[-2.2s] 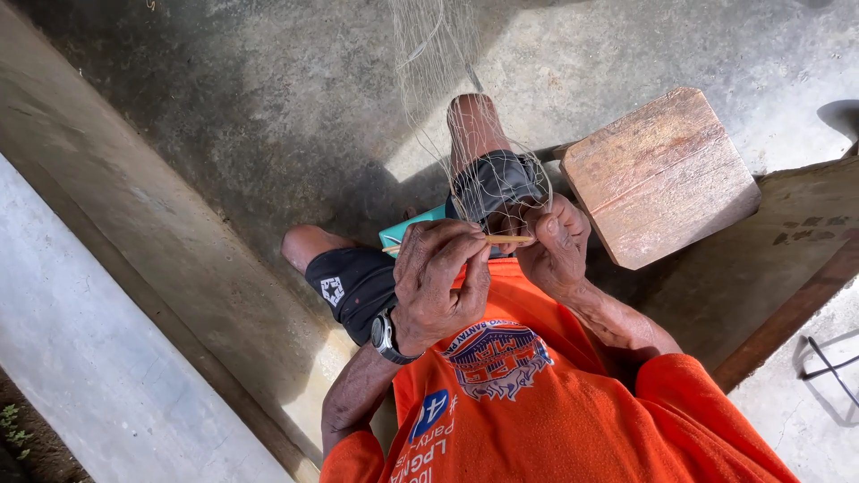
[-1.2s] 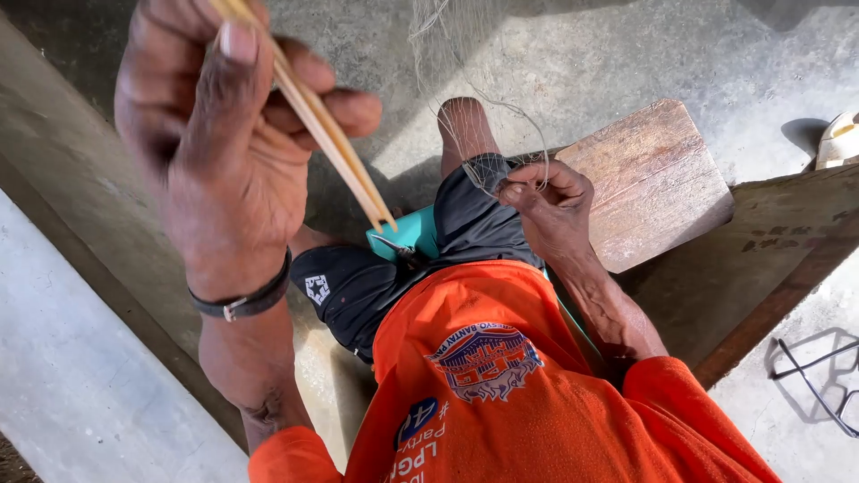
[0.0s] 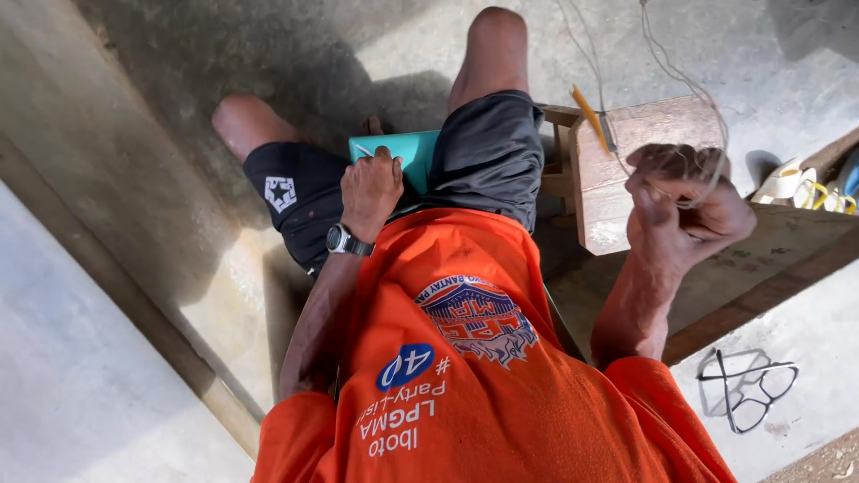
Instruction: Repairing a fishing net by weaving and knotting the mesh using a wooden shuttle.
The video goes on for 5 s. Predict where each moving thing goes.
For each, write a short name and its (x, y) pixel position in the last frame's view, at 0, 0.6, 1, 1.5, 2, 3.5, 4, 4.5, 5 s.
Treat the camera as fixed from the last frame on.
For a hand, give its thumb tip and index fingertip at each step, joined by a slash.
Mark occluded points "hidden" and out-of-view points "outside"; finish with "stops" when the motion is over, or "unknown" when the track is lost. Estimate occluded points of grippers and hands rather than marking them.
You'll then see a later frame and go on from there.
nylon fishing net with weighted line: (638, 87) (561, 57) outside outside (613, 8) (637, 94) (641, 96) (640, 95) (628, 92)
wooden netting shuttle: (588, 115) (418, 265) (478, 140) (460, 154) (518, 137) (395, 163) (421, 198) (422, 195) (391, 200)
small knife with wooden handle: (368, 157) (383, 150) (471, 171) (560, 134) (610, 165) (407, 206) (441, 141) (323, 129) (286, 164)
left hand: (398, 159)/(386, 170) (384, 148)/(375, 152) (474, 173)/(504, 165) (552, 142)/(575, 157) (619, 170)/(601, 189) (406, 206)/(386, 231) (438, 147)/(415, 185) (322, 130)/(335, 153) (283, 163)/(303, 190)
right hand: (625, 181)/(643, 175) (571, 174)/(583, 160) (594, 130)/(605, 107) (612, 152)/(619, 132) (617, 185)/(617, 167) (640, 179)/(640, 166) (644, 178)/(647, 165) (646, 179)/(646, 168) (637, 177)/(639, 170)

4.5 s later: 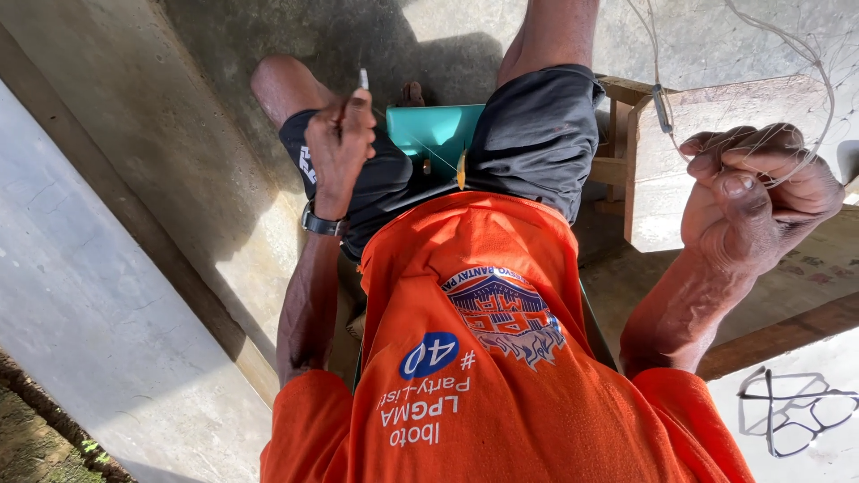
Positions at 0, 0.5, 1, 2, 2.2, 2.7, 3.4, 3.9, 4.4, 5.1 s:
nylon fishing net with weighted line: (735, 70) (720, 66) (727, 67) outside outside outside outside outside outside outside
wooden netting shuttle: (462, 169) (428, 173) stops
small knife with wooden handle: (362, 91) (323, 127) (430, 139) hidden hidden (458, 151) stops
left hand: (361, 93)/(373, 118) (321, 126)/(339, 155) (431, 144)/(431, 152) (470, 117)/(459, 98) (550, 50)/(602, 18) (97, 10)/outside outside outside outside outside
right hand: (725, 173)/(727, 159) (715, 169)/(718, 161) (725, 173)/(728, 157) (752, 134)/(725, 110) (649, 115)/(635, 85) outside outside outside outside (659, 7)/outside

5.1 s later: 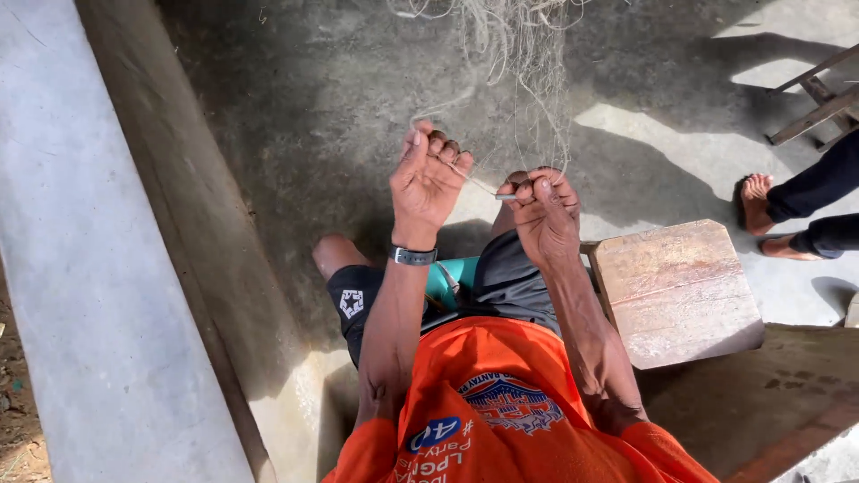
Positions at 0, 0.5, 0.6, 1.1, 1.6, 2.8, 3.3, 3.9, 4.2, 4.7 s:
nylon fishing net with weighted line: (503, 87) (472, 123) (471, 124) (460, 111) (470, 102) (456, 141) (469, 140) (474, 134) (503, 130) (523, 132)
left hand: (419, 137)/(429, 126) (396, 197)/(390, 166) (411, 200)/(412, 163) (396, 216)/(395, 198) (387, 212)/(389, 200) (415, 222)/(414, 212) (427, 225)/(419, 214) (420, 206)/(417, 199) (423, 222)/(427, 217) (463, 281)/(448, 269)
right hand: (543, 182)/(532, 173) (508, 211)/(510, 186) (494, 225)/(498, 194) (499, 212)/(510, 208) (503, 183)/(497, 176) (507, 209)/(493, 189) (497, 227)/(497, 214) (522, 228)/(520, 225) (517, 230)/(519, 225) (549, 213)/(543, 213)

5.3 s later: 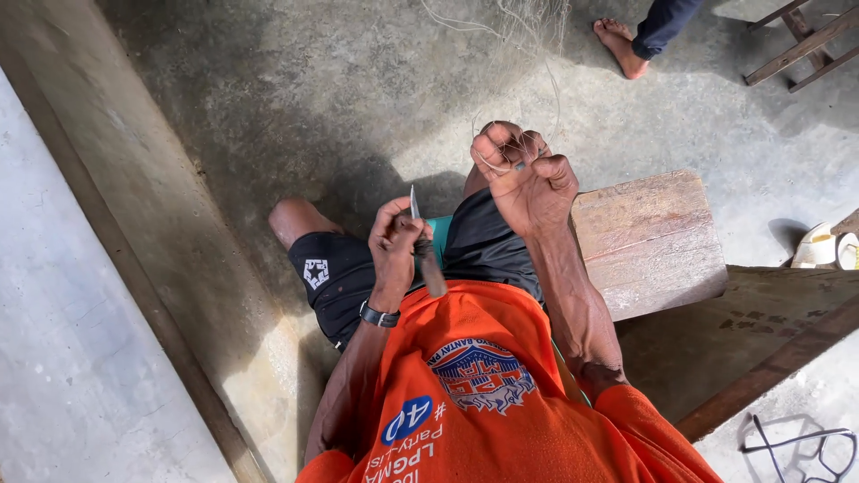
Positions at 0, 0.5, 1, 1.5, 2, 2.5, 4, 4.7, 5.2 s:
nylon fishing net with weighted line: (517, 60) (515, 52) (492, 55) (486, 62) (486, 73) (486, 71) (468, 88) (454, 76) (420, 89)
small knife with wooden handle: (423, 248) (423, 247) (442, 186) (440, 174) (430, 193) (420, 212) (407, 239) (393, 186) (350, 202)
left hand: (420, 220)/(411, 201) (418, 202)/(444, 201) (439, 188)/(464, 187) (433, 180)/(455, 197) (448, 213)/(462, 247) (443, 192)/(441, 192) (428, 205)/(447, 234) (381, 140)/(383, 133) (329, 165)/(318, 149)
right hand: (538, 166)/(533, 160) (523, 177)/(525, 169) (494, 182)/(496, 178) (475, 196)/(481, 188) (484, 196)/(490, 195) (512, 166)/(484, 164) (457, 189)/(433, 187) (494, 174)/(475, 185) (481, 176)/(463, 166)

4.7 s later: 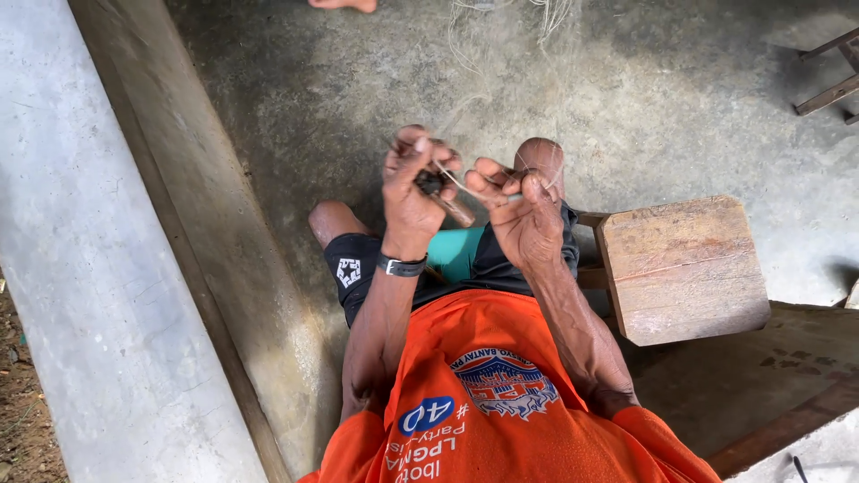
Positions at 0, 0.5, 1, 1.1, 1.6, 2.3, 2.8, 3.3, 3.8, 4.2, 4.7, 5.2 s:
nylon fishing net with weighted line: (497, 87) (463, 99) (447, 105) (448, 106) (453, 107) (450, 107) (508, 105) (503, 100) (519, 97) stops
small knife with wooden handle: (432, 185) (389, 199) (389, 212) (390, 211) (385, 207) (385, 197) (415, 201) (439, 208) (439, 212) (438, 201) (436, 205) (437, 208)
left hand: (423, 143)/(425, 137) (373, 165)/(364, 149) (377, 177)/(362, 165) (378, 176)/(362, 163) (373, 171)/(360, 163) (381, 156)/(367, 154) (410, 204)/(421, 203) (472, 188)/(480, 180) (465, 194)/(470, 202) (473, 188)/(476, 197) (471, 201)/(478, 201) (475, 200)/(481, 198)
right hand: (528, 181)/(509, 191) (515, 184)/(498, 174) (488, 191)/(483, 182) (499, 194)/(490, 191) (498, 180)/(485, 178) (479, 202)/(466, 180) (494, 200)/(487, 195) (497, 200)/(490, 196) (491, 212)/(489, 176) (475, 219)/(486, 200) (471, 223)/(482, 208) (473, 224)/(484, 210)

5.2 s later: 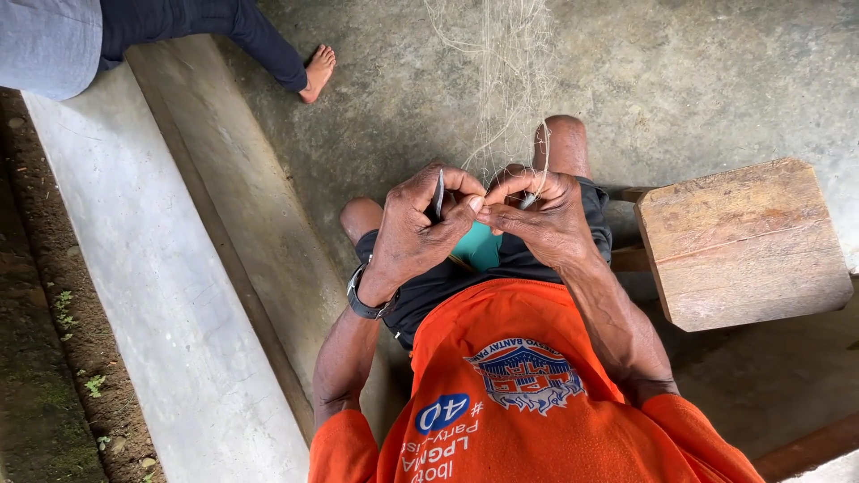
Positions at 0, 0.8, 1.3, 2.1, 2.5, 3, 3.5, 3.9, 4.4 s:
nylon fishing net with weighted line: (510, 87) (511, 87) (506, 93) (512, 95) (519, 84) (514, 73) (517, 75) (518, 80) (563, 85)
small knife with wooden handle: (436, 205) (438, 211) (438, 211) (442, 211) (442, 217) (446, 219) (452, 214) (451, 215) (436, 229)
left hand: (474, 194)/(480, 192) (471, 200)/(480, 204) (471, 202)/(479, 203) (475, 205)/(481, 206) (471, 207)/(481, 209) (480, 203)/(488, 199) (485, 201)/(491, 195) (487, 200)/(490, 191) (418, 192)/(434, 194)
right hand: (480, 216)/(491, 202) (480, 221)/(490, 210) (483, 221)/(493, 211) (489, 223)/(496, 209) (495, 190)/(499, 175) (520, 181)/(512, 188) (523, 172)/(514, 178) (527, 170)/(516, 175) (578, 171)/(570, 149)

